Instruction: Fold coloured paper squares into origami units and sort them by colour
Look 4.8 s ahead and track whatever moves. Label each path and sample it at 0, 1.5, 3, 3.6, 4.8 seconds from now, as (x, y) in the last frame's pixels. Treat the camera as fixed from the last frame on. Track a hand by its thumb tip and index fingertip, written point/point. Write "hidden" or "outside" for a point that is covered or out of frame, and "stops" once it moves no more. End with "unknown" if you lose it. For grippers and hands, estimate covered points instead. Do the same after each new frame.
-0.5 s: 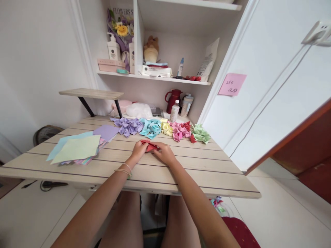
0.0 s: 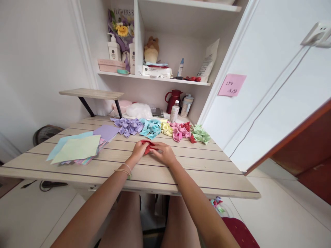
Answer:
red origami paper: (149, 147) (153, 145) (155, 143) (155, 142) (152, 147)
right hand: (152, 152)/(149, 148) (158, 143)/(157, 143) (159, 145)/(157, 143) (156, 147)/(157, 148) (156, 147)/(156, 147)

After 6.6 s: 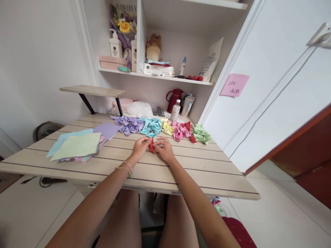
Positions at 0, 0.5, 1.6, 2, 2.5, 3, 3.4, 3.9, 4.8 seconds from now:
red origami paper: (152, 146) (152, 144) (153, 141) (189, 137) (196, 139) stops
light green origami paper: (78, 145) (78, 145) (78, 145) (78, 145) (77, 144) (102, 144) (152, 145) (151, 141) (149, 144)
left hand: (152, 141)/(152, 141) (154, 144)/(152, 142) (152, 140)/(153, 139) (149, 145)/(149, 142) (89, 157)/(86, 147) (96, 150)/(97, 149) (148, 138)/(149, 136) (140, 134)/(145, 134) (152, 144)/(150, 139)
right hand: (155, 145)/(154, 146) (156, 144)/(155, 142) (159, 142)/(158, 143) (189, 137)/(187, 136) (193, 142)/(202, 139) (169, 140)/(172, 133) (162, 143)/(159, 142) (164, 144)/(159, 141) (155, 151)/(154, 149)

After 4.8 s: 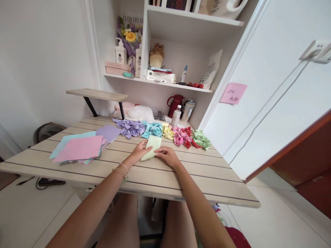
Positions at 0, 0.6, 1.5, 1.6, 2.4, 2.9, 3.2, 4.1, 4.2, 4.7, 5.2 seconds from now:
light green origami paper: (151, 147) (156, 147) (157, 143) (156, 143) (155, 147) (155, 150) (155, 152) (153, 152) (154, 152) (156, 148) (156, 150)
left hand: (153, 148)/(152, 143) (156, 162)/(155, 142) (154, 150)/(151, 153) (154, 150)/(153, 152) (155, 151)/(151, 138) (157, 156)/(155, 143) (154, 151)/(156, 143) (151, 150)/(153, 146) (152, 150)/(152, 146) (151, 145)/(151, 145) (151, 148)/(152, 146)
right hand: (156, 155)/(155, 153) (161, 152)/(160, 151) (164, 145)/(163, 148) (163, 146)/(161, 148) (158, 150)/(159, 146) (155, 151)/(157, 146) (159, 151)/(157, 144) (159, 152)/(159, 148) (159, 151)/(159, 148) (163, 146)/(160, 147) (157, 153)/(157, 146)

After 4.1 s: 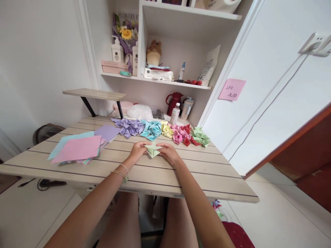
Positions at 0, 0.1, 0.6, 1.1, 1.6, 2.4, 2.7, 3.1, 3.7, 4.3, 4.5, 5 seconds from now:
light green origami paper: (152, 150) (153, 150) (155, 146) (154, 148) (152, 145) (153, 150) (153, 148) (153, 147) (151, 150) (154, 145) (152, 143) (152, 146)

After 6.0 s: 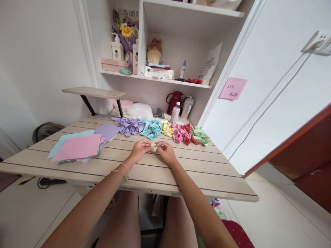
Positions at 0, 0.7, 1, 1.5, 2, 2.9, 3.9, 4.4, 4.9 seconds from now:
light green origami paper: (154, 147) (153, 150) (153, 149) (154, 147) (154, 148) (153, 145) (200, 133) hidden hidden
pink origami paper: (79, 147) (79, 147) (79, 147) (79, 147) (79, 147) (79, 147) (79, 147) (77, 147) (93, 152)
left hand: (154, 149)/(151, 145) (154, 149)/(154, 150) (152, 146)/(151, 147) (152, 145)/(151, 141) (154, 148)/(150, 146) (149, 142)/(149, 142) (109, 157)/(110, 144) (83, 160)/(92, 157) (87, 154)/(90, 152)
right hand: (157, 149)/(156, 148) (157, 148)/(155, 148) (157, 148)/(155, 148) (157, 146)/(156, 147) (156, 147)/(155, 146) (157, 146)/(157, 144) (201, 135)/(202, 134) (164, 139)/(164, 131) (160, 144)/(158, 137)

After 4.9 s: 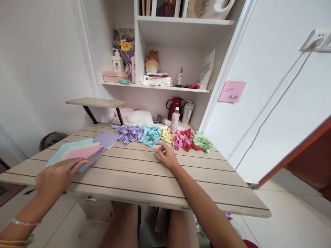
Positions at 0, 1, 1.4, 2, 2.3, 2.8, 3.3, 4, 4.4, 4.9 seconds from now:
pink origami paper: (87, 161) (154, 152) (151, 154) (152, 145) (151, 149) (148, 148) (146, 145) (152, 154) (151, 145) (150, 145)
left hand: (82, 163)/(86, 161) (144, 148)/(146, 145) (145, 149)/(143, 144) (144, 146)/(143, 144) (148, 151)/(142, 142) (151, 155)/(150, 149) (151, 154)/(151, 149) (150, 154)/(152, 150) (150, 154)/(151, 148) (149, 151)/(149, 147)
right hand: (157, 152)/(156, 144) (163, 150)/(161, 148) (162, 155)/(157, 150) (163, 149)/(163, 147) (158, 157)/(157, 154) (158, 154)/(158, 154) (156, 157)/(155, 151) (158, 153)/(158, 147) (158, 152)/(156, 152) (159, 151)/(160, 153)

